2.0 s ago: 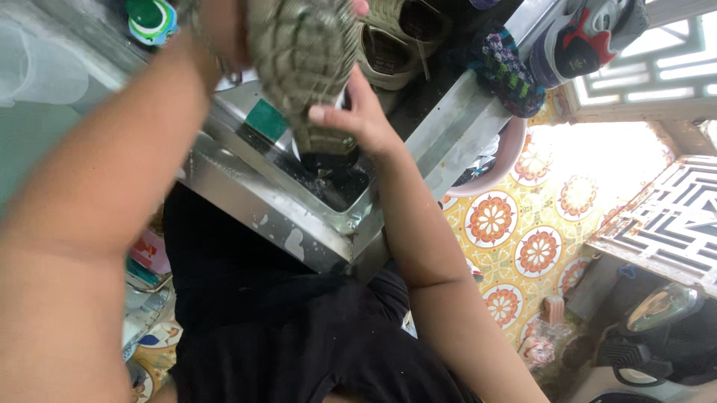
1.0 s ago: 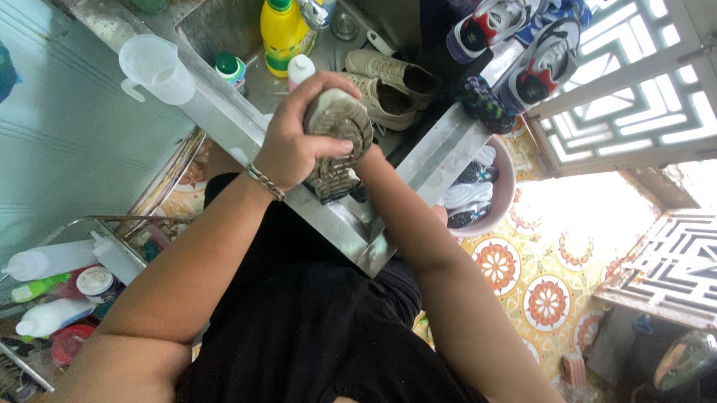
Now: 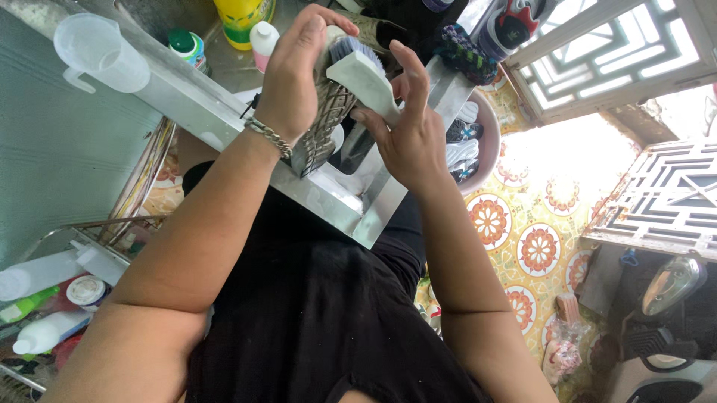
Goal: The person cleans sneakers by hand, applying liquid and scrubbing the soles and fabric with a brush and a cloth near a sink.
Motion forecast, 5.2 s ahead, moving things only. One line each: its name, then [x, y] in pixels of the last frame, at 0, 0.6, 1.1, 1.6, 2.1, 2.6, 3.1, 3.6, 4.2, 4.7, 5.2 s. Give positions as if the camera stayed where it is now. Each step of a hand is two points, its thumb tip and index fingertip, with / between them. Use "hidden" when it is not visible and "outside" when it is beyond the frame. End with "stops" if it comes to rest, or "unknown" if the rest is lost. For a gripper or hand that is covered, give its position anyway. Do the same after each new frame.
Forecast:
sneaker with beige treaded sole and black heel: [327, 106] [333, 107] [333, 104] [351, 87] [337, 116] [329, 101] [325, 97] [314, 96] [316, 95] [321, 97] [311, 98]
white scrub brush with blue bristles: [361, 74] [361, 63] [357, 59] [333, 78] [348, 73] [358, 72] [364, 72] [347, 85] [358, 102] [358, 72] [345, 102]
left hand: [313, 19]/[348, 32] [320, 20]/[355, 33] [314, 21]/[352, 36] [319, 34]/[351, 49] [318, 44]/[351, 57] [299, 34]/[333, 37] [295, 38]/[324, 39] [280, 45]/[291, 14] [293, 55]/[296, 26] [289, 52]/[313, 40] [295, 66]/[290, 33]
right hand: [358, 110]/[403, 48] [360, 99]/[387, 42] [365, 93]/[370, 84] [361, 107]/[371, 63] [358, 113]/[362, 67] [355, 112]/[357, 76] [355, 109]/[365, 68] [348, 119]/[357, 83] [356, 121]/[372, 83] [359, 114]/[381, 77] [342, 129]/[362, 91]

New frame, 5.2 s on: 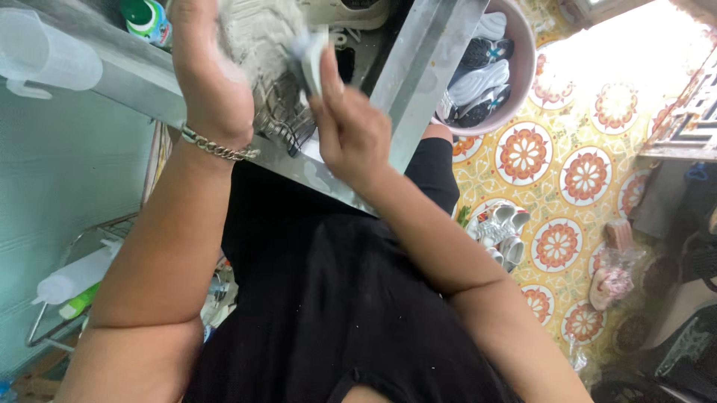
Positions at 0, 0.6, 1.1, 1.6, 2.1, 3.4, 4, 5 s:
white scrub brush with blue bristles: [310, 62] [314, 30] [300, 35] [310, 93] [319, 42] [307, 91] [319, 25] [318, 89]
left hand: [239, 24]/outside [221, 21]/outside [232, 11]/outside outside [238, 9]/outside outside [213, 15]/outside [202, 8]/outside
right hand: [314, 95]/[327, 44] [321, 81]/[339, 32] [305, 87]/[321, 37] [304, 104]/[317, 49] [323, 91]/[337, 38] [310, 112]/[324, 66] [316, 82]/[337, 32] [317, 115]/[327, 73]

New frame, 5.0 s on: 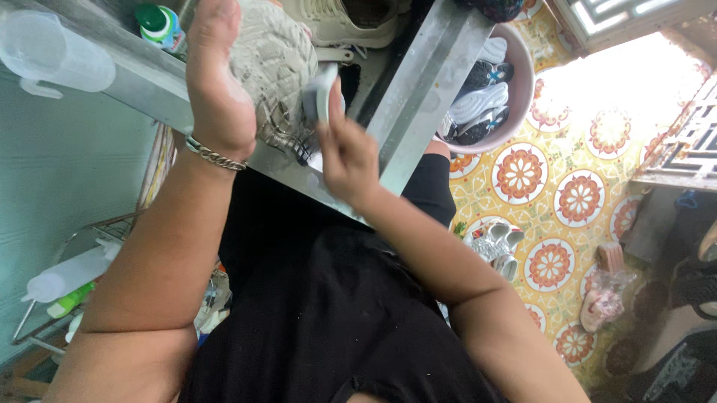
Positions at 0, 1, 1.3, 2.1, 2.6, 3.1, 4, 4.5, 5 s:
sneaker with beige treaded sole and black heel: [276, 73] [273, 57] [287, 50] [292, 59] [300, 69] [300, 68] [315, 57] [309, 73] [314, 65]
white scrub brush with blue bristles: [323, 94] [303, 105] [306, 80] [313, 115] [342, 42] [336, 53] [308, 83] [330, 38] [351, 58]
left hand: [214, 12]/outside [218, 14]/outside [248, 12]/outside outside [258, 20]/outside [252, 0]/outside [275, 3]/[325, 6] outside outside
right hand: [321, 119]/[333, 78] [304, 119]/[315, 70] [310, 114]/[321, 66] [313, 129]/[323, 80] [333, 99]/[345, 43] [320, 130]/[321, 72] [346, 103]/[331, 62] [348, 99]/[332, 49] [348, 108]/[350, 53]

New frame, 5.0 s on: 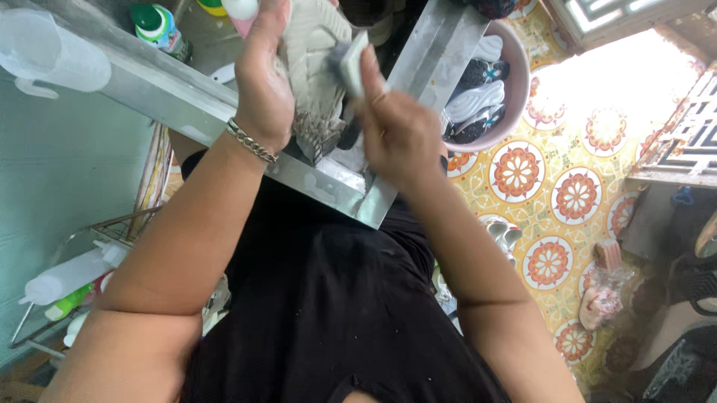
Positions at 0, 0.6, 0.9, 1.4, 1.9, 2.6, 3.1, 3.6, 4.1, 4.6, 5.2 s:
sneaker with beige treaded sole and black heel: [315, 73] [314, 59] [319, 55] [318, 57] [311, 68] [307, 73] [306, 67] [311, 79] [311, 72] [302, 83] [295, 76]
white scrub brush with blue bristles: [351, 65] [327, 96] [321, 102] [330, 95] [335, 93] [337, 105] [318, 115] [328, 146] [318, 112] [326, 155] [323, 105]
left hand: outside [270, 17]/outside [271, 21]/outside [273, 20]/[308, 15] [267, 28]/[299, 15] [254, 33]/[278, 6] [261, 35]/[279, 2] [260, 34]/[287, 7] [254, 46]/[291, 31] [246, 48]/[267, 19] [242, 42]/[268, 12]
right hand: [348, 114]/[350, 61] [345, 131]/[352, 88] [341, 137]/[355, 84] [345, 133]/[358, 81] [342, 140]/[345, 90] [333, 135]/[348, 86] [323, 148]/[337, 108] [324, 162]/[335, 127] [324, 156]/[337, 118] [323, 162]/[329, 123] [323, 141]/[336, 98]

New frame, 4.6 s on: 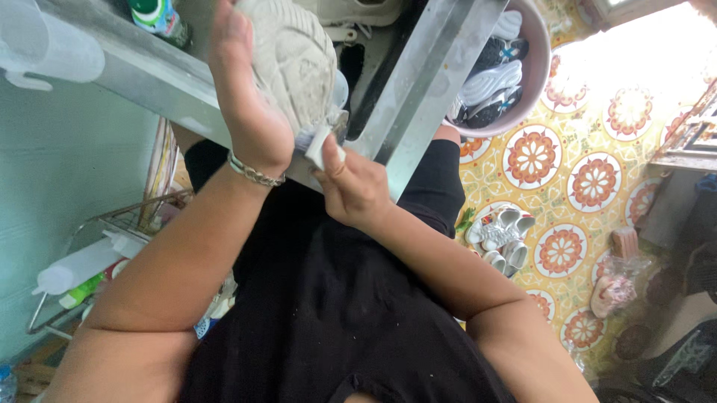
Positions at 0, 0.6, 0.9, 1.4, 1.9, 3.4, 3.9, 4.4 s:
sneaker with beige treaded sole and black heel: [291, 67] [283, 59] [282, 66] [282, 60] [288, 75] outside outside outside
white scrub brush with blue bristles: [319, 146] [316, 91] [320, 66] [326, 104] [337, 97] outside outside outside
left hand: [228, 29]/outside [223, 21]/outside [232, 28]/[269, 17] [247, 21]/[263, 1] [260, 35]/[276, 17] outside outside outside
right hand: [317, 153]/[321, 111] [318, 130]/[329, 84] [327, 122]/[340, 74] [324, 124]/[331, 73] [337, 121]/[344, 71] outside outside outside

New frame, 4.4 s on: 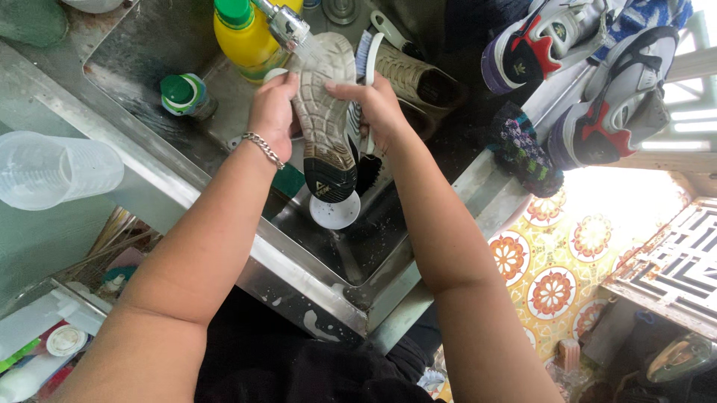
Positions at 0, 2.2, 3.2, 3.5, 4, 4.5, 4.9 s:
sneaker with beige treaded sole and black heel: [327, 114] [368, 113] [256, 237] [253, 236] [246, 239] [249, 236] [255, 241]
white scrub brush with blue bristles: [369, 62] [424, 131] [335, 181] hidden hidden hidden [347, 213]
left hand: [294, 73]/[305, 69] [321, 113]/[323, 71] [258, 276]/[193, 260] [258, 277]/[188, 253] [254, 279]/[183, 253] [258, 275]/[186, 251] [257, 277]/[188, 263]
right hand: [331, 88]/[334, 78] [423, 98]/[400, 98] [350, 203]/[349, 195] [336, 194]/[339, 191] [343, 195]/[345, 193] [337, 191]/[340, 187] [385, 231]/[372, 216]

